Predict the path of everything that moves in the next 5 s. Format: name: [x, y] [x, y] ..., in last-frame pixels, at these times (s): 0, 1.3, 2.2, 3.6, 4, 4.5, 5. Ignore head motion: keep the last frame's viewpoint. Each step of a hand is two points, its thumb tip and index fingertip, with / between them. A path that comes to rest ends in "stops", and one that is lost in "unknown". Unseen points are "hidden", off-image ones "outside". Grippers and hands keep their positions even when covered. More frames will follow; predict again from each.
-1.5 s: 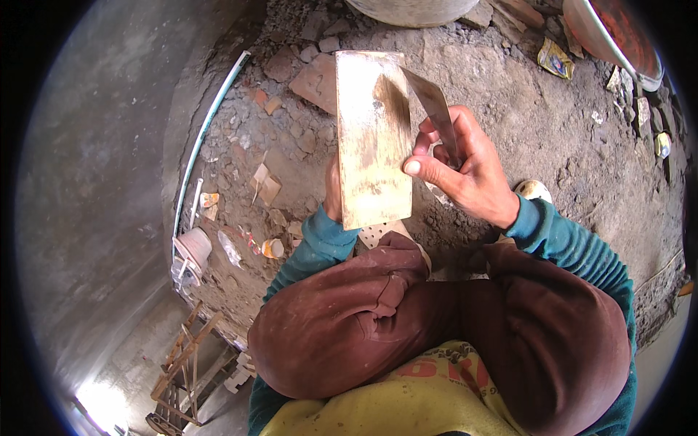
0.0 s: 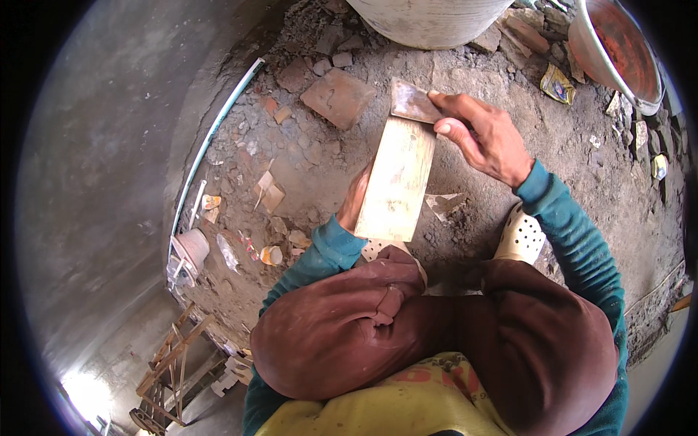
rectangular plastering trowel with wooden handle: [397, 174] [355, 131] [323, 139] [360, 118] [348, 139] [325, 148] [323, 148]
metal putty knife: [425, 106] [474, 120] [423, 156] [519, 111] hidden hidden hidden
left hand: [394, 178]/[404, 168] [357, 149]/[334, 115] [362, 164]/[312, 130] [368, 134]/[335, 129] [346, 136]/[330, 138] [320, 143]/[316, 148] [316, 163]/[313, 133]
right hand: [435, 147]/[424, 111] [484, 116]/[469, 128] [435, 182]/[426, 145] [539, 94]/[503, 107] unknown

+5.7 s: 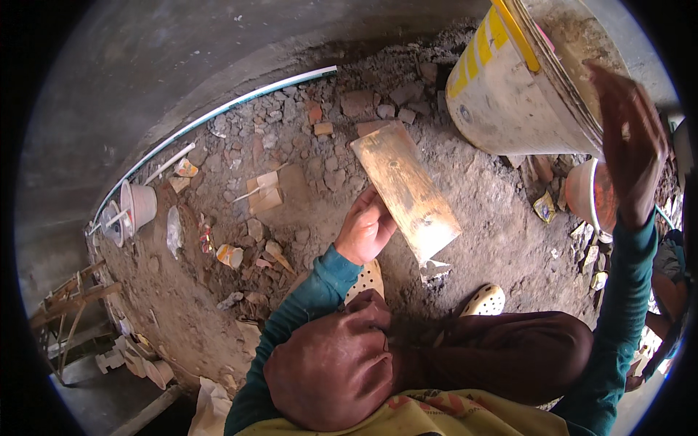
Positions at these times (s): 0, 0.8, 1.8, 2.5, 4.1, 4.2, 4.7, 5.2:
rectangular plastering trowel with wooden handle: [406, 192] [419, 200] [435, 205] [452, 362] hidden hidden outside outside
left hand: [387, 202]/[397, 179] [397, 193]/[416, 187] [413, 215]/[434, 204] [413, 374]/[431, 341] unknown
right hand: [602, 85]/[593, 65] [567, 28]/[570, 44] [480, 180]/[476, 176] [552, 286]/[530, 303] unknown

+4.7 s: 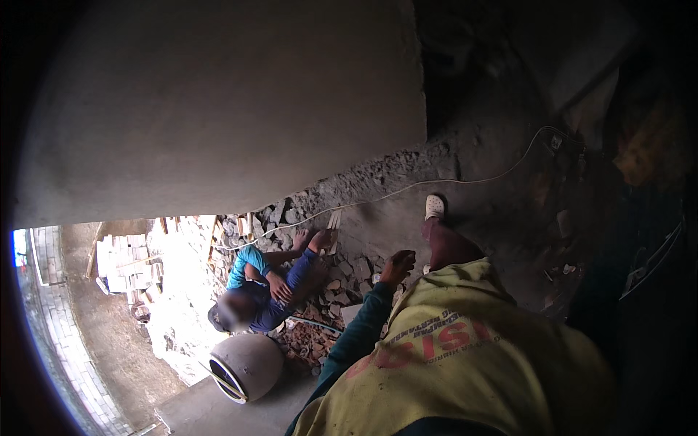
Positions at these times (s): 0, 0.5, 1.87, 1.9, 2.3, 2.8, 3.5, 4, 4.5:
rectangular plastering trowel with wooden handle: [454, 172] [435, 155] [381, 88] [379, 85] [283, 36] [398, 83] [304, 42] [400, 65] [305, 46]
left hand: [410, 256]/[413, 254] [336, 236]/[341, 232] [293, 221]/[297, 222] [293, 220]/[298, 221] [300, 208]/[303, 210] [300, 205]/[304, 207] [308, 200]/[311, 203] stops
right hand: [580, 157]/[589, 155] [444, 146]/[452, 146] [384, 87]/[394, 89] [379, 83]/[391, 85] [282, 60]/[306, 42] [404, 79]/[405, 83] [307, 56]/[320, 43] [405, 60]/[408, 63] [305, 52]/[326, 28]

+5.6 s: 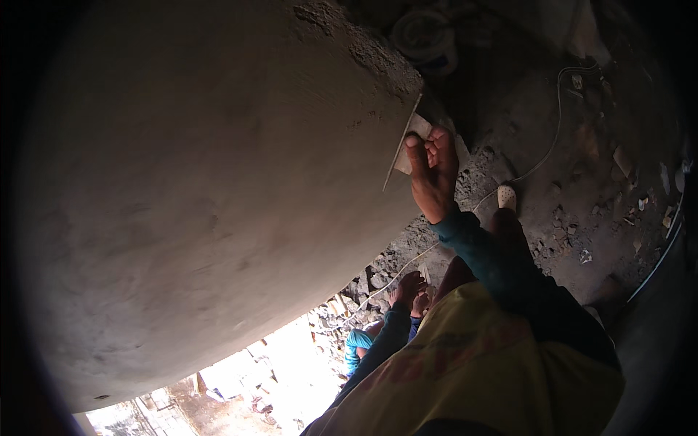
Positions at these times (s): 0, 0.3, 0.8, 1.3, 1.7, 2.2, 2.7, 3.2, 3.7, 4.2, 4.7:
rectangular plastering trowel with wooden handle: [406, 143] [319, 156] [339, 101] [386, 139] [275, 111] [311, 76] [252, 84] [363, 150] [430, 176] [421, 128] [434, 152]
left hand: [410, 279]/[415, 273] [410, 280]/[412, 283] [400, 284]/[403, 285] [396, 276]/[401, 273] [403, 282]/[406, 283] [401, 277]/[403, 275] [398, 278]/[403, 277] [405, 282]/[409, 283] [397, 285]/[402, 284] [393, 286]/[395, 283] [391, 283]/[395, 280]
right hand: [409, 143]/[417, 136] [329, 184]/[345, 156] [352, 122]/[373, 92] [372, 145]/[397, 123] [263, 122]/[299, 77] [327, 97]/[355, 47] [291, 114]/[283, 57] [383, 161]/[365, 143] [429, 184]/[435, 167] [415, 147]/[427, 131] [436, 156]/[444, 143]

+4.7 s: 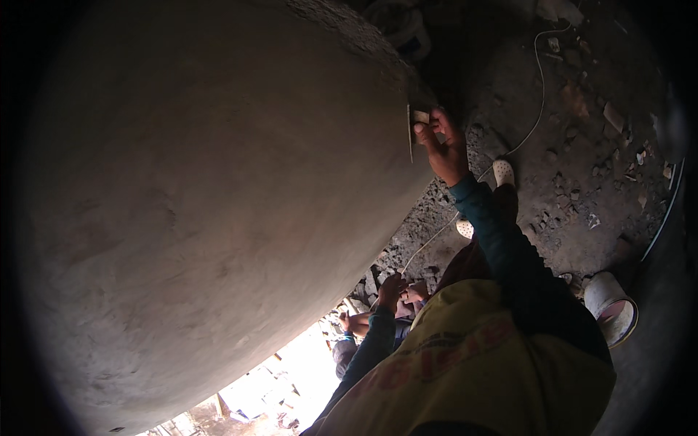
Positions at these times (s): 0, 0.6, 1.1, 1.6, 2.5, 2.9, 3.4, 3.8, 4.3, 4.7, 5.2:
rectangular plastering trowel with wooden handle: [414, 125] [413, 117] [414, 117] [418, 127] [443, 102] [421, 89] [441, 115] [396, 107] [418, 122] [389, 115] [415, 121]
left hand: [396, 276]/[400, 273] [400, 281]/[403, 276] [401, 282]/[403, 276] [401, 278]/[405, 277] [403, 276]/[408, 276] [409, 270]/[410, 267] [417, 266]/[420, 263] [413, 267]/[416, 263] [396, 278]/[401, 277] [396, 273]/[399, 271] [397, 269]/[400, 266]
right hand: [417, 128]/[424, 114] [416, 124]/[419, 106] [413, 130]/[416, 112] [426, 136]/[426, 115] [457, 115]/[456, 90] [446, 96]/[439, 73] [455, 124]/[445, 101] [402, 123]/[410, 104] [419, 119]/[421, 111] [390, 113]/[393, 103] [411, 140]/[409, 118]

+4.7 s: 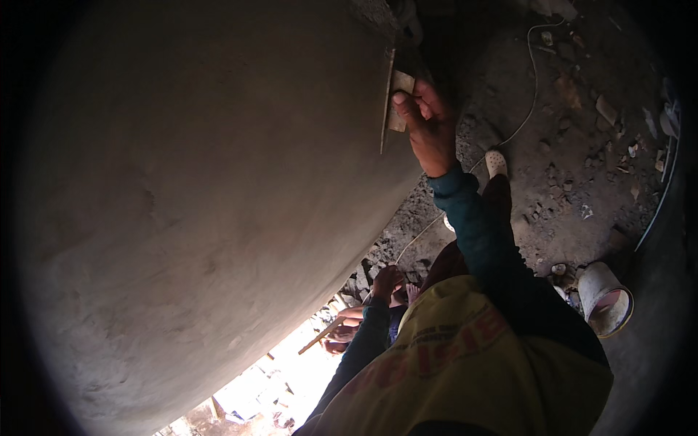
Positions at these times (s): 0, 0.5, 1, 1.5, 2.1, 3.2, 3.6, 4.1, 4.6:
rectangular plastering trowel with wooden handle: [392, 100] [422, 107] [413, 126] [292, 181] [400, 153] [389, 185] [426, 159] [446, 96] [454, 108]
right hand: [393, 98]/[395, 89] [418, 127]/[414, 103] [414, 126]/[415, 119] [315, 195]/[328, 173] [404, 158]/[401, 145] [399, 189]/[388, 169] [438, 163]/[430, 136] [457, 101]/[457, 79] [470, 114]/[466, 92]

